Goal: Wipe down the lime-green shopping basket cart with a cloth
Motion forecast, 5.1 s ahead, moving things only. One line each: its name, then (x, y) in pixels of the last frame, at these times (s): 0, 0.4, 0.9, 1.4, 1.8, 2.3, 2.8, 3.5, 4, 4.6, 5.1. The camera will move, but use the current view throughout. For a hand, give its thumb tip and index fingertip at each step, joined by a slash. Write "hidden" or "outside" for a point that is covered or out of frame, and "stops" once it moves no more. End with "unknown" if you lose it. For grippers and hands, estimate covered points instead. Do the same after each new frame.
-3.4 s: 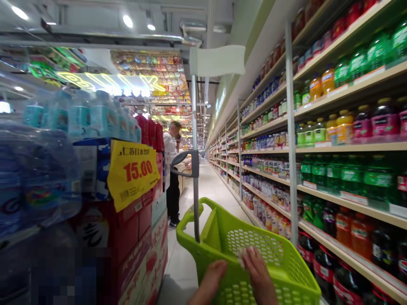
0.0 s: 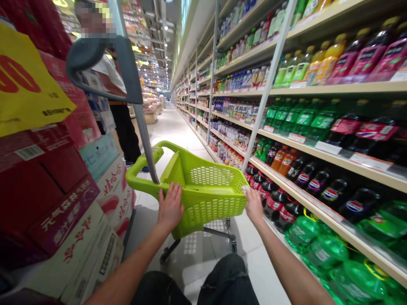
lime-green shopping basket cart: (194, 191) (195, 191) (198, 197) (196, 198) (198, 193) (197, 187) (194, 187) (194, 187) (199, 188) (203, 183) (188, 181)
small white cloth: (231, 192) (251, 193) (143, 115) (136, 123) (151, 180) (200, 188) (224, 193) (240, 189) (205, 189) (198, 182) (174, 182)
left hand: (179, 202)/(182, 187) (182, 205)/(184, 188) (138, 193)/(137, 176) (139, 197)/(139, 177) (144, 196)/(142, 177) (177, 205)/(182, 188) (189, 207)/(195, 191) (189, 209)/(194, 192) (185, 208)/(189, 192) (155, 188)/(157, 179) (172, 202)/(172, 189)

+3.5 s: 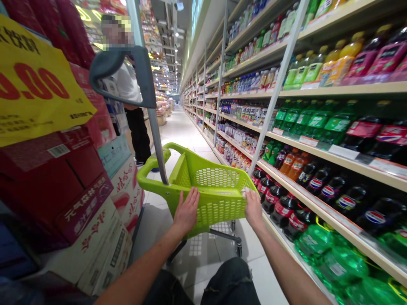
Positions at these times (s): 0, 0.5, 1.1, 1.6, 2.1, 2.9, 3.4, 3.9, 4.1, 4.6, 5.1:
lime-green shopping basket cart: (200, 188) (204, 190) (207, 185) (192, 184) (175, 196) (179, 208) (182, 207) (187, 214) (188, 207) (187, 210) (190, 210)
small white cloth: (246, 192) (211, 190) (204, 184) (181, 182) (179, 199) (195, 189) (179, 192) (207, 198) (206, 199) (194, 192) (192, 190)
left hand: (195, 210)/(200, 193) (191, 208)/(195, 193) (163, 188)/(165, 179) (178, 202)/(179, 189) (175, 210)/(180, 186) (166, 219)/(172, 190) (162, 218)/(165, 191) (208, 202)/(210, 191) (199, 204)/(204, 194) (194, 204)/(197, 197) (181, 197)/(189, 186)
right hand: (245, 201)/(239, 192) (219, 201)/(210, 190) (207, 192)/(201, 181) (191, 202)/(184, 189) (193, 212)/(182, 199) (203, 204)/(193, 191) (191, 209)/(178, 197) (204, 204)/(210, 179) (213, 208)/(217, 183) (217, 208)/(215, 186) (222, 208)/(222, 185)

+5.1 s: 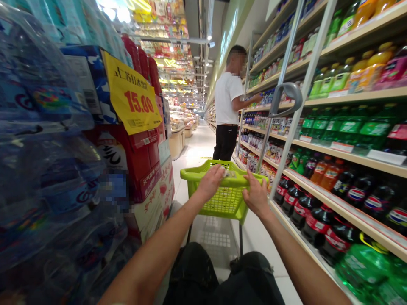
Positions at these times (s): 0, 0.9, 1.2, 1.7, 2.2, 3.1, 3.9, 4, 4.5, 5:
small white cloth: (223, 172) (246, 178) (249, 179) (255, 179) (237, 175) (229, 174) (225, 171) (205, 168) (191, 166) (218, 171)
left hand: (215, 176)/(220, 170) (241, 182)/(244, 177) (245, 182)/(246, 178) (249, 184)/(253, 180) (231, 179)/(235, 174) (222, 178)/(228, 173) (214, 176)/(220, 171) (205, 174)/(211, 168) (197, 173)/(201, 165) (214, 177)/(219, 170)
right hand: (247, 189)/(247, 168) (257, 184)/(261, 170) (264, 183)/(268, 169) (264, 184)/(268, 169) (257, 182)/(259, 168) (244, 183)/(243, 174) (244, 185)/(243, 175) (245, 186)/(244, 176) (247, 186)/(246, 177) (251, 187)/(248, 175)

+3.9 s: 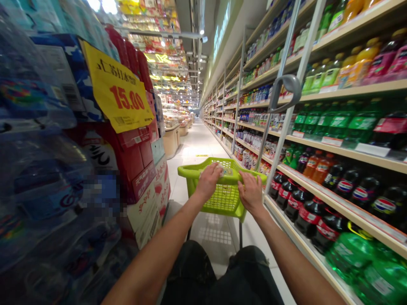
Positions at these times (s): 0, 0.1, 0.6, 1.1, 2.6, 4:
small white cloth: (220, 168) (200, 166) (185, 164) (213, 168) (265, 168) (244, 176)
left hand: (208, 174)/(215, 168) (200, 172)/(206, 166) (191, 171)/(196, 163) (208, 174)/(213, 167) (210, 180)/(206, 170) (212, 180)/(210, 170)
right hand: (239, 182)/(238, 172) (240, 182)/(238, 172) (242, 183)/(241, 173) (245, 183)/(243, 172) (261, 176)/(255, 172) (247, 183)/(241, 180)

